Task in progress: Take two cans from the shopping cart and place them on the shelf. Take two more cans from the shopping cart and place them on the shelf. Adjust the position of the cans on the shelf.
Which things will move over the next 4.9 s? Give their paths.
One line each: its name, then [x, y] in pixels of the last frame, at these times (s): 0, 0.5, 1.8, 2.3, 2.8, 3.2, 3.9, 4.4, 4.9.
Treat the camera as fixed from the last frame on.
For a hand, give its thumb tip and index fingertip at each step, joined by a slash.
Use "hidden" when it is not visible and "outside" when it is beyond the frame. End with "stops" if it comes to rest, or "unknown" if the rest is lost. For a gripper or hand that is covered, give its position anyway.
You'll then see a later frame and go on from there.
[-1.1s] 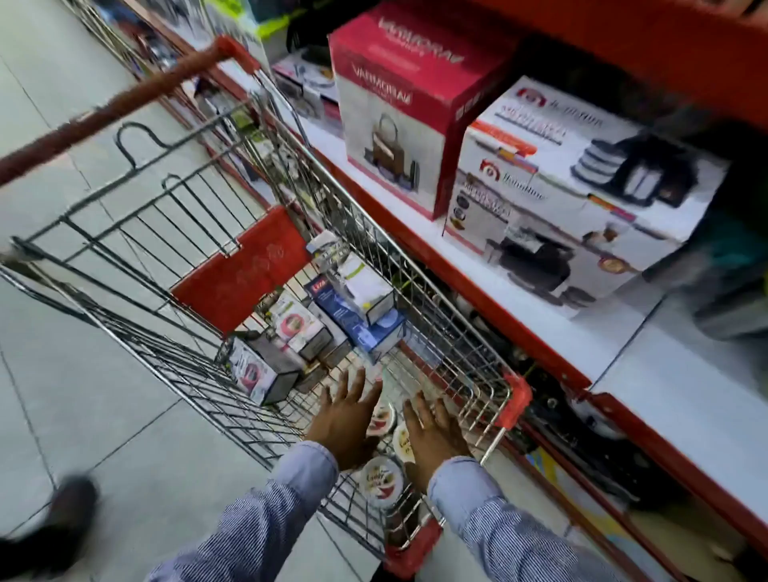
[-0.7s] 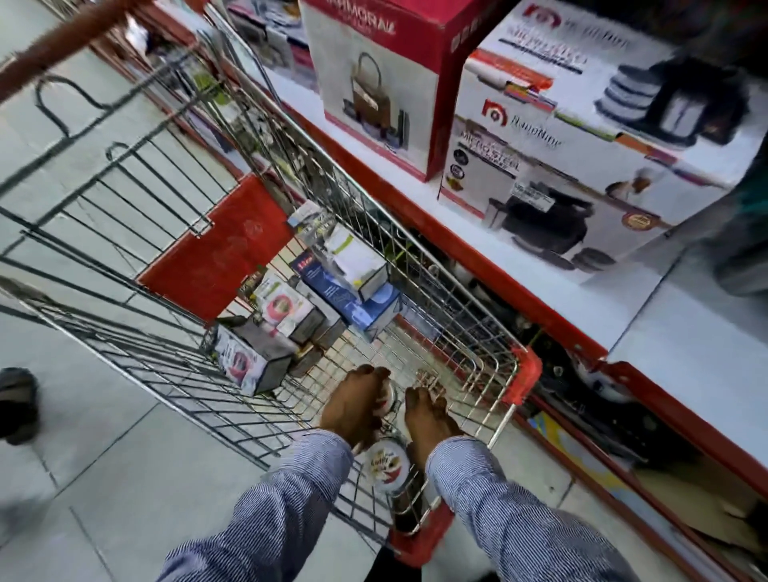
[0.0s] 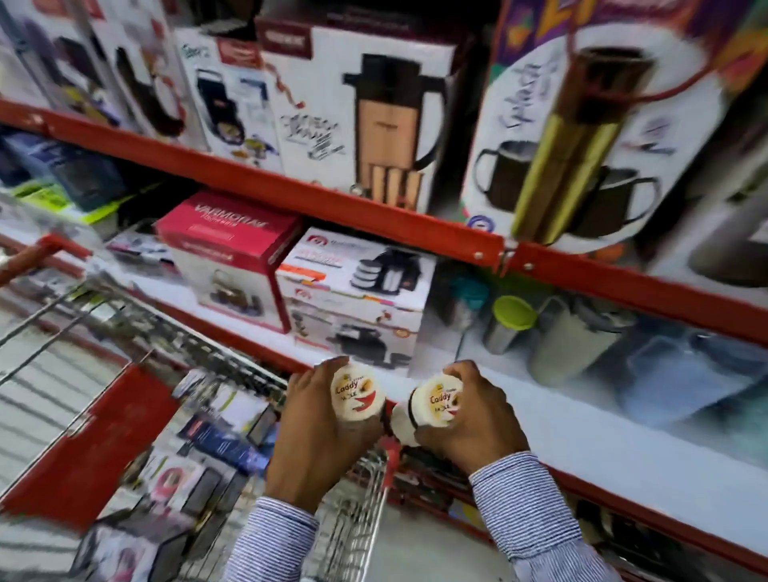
cream Caddy can with brown band: [358, 396] [508, 384] [493, 391] stops
cream Caddy can with black band: [428, 407] [576, 402] hidden hidden [574, 411] stops
cream Caddy can with dark band: hidden hidden outside [267, 578] [262, 483] [428, 410] [740, 450] [721, 466] [712, 469]
pale grey Caddy can: hidden hidden outside outside [348, 485] [550, 445] outside outside outside
left hand: [393, 425]/[367, 366] [542, 411]/[510, 345] outside/[252, 542] outside/[259, 556] [299, 491]/[255, 454] [491, 432]/[451, 387] outside/[764, 410] outside/[735, 429] outside/[737, 452]
right hand: [421, 432]/[451, 373] [555, 419]/[581, 376] outside/[293, 561] outside/[303, 563] [339, 532]/[351, 443] [583, 483]/[584, 408] outside outside outside

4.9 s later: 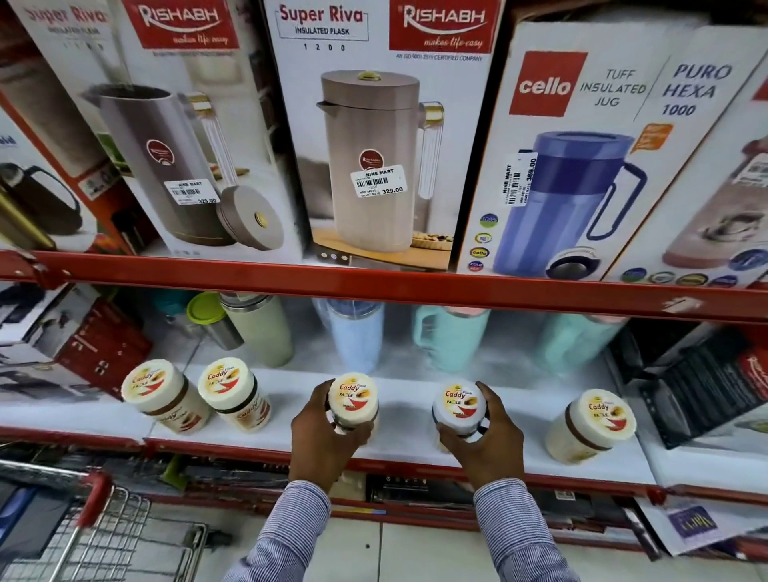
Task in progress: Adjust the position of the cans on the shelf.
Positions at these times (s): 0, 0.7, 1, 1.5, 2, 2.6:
left hand: [374, 430]/[345, 386] [373, 428]/[344, 388] [373, 428]/[343, 388] [334, 439]/[303, 383] [130, 421]/[108, 394] [152, 411]/[128, 375]
right hand: [435, 430]/[472, 388] [439, 432]/[475, 390] [436, 432]/[475, 390] [433, 414]/[489, 373] [259, 407]/[276, 372] [193, 418]/[235, 366]

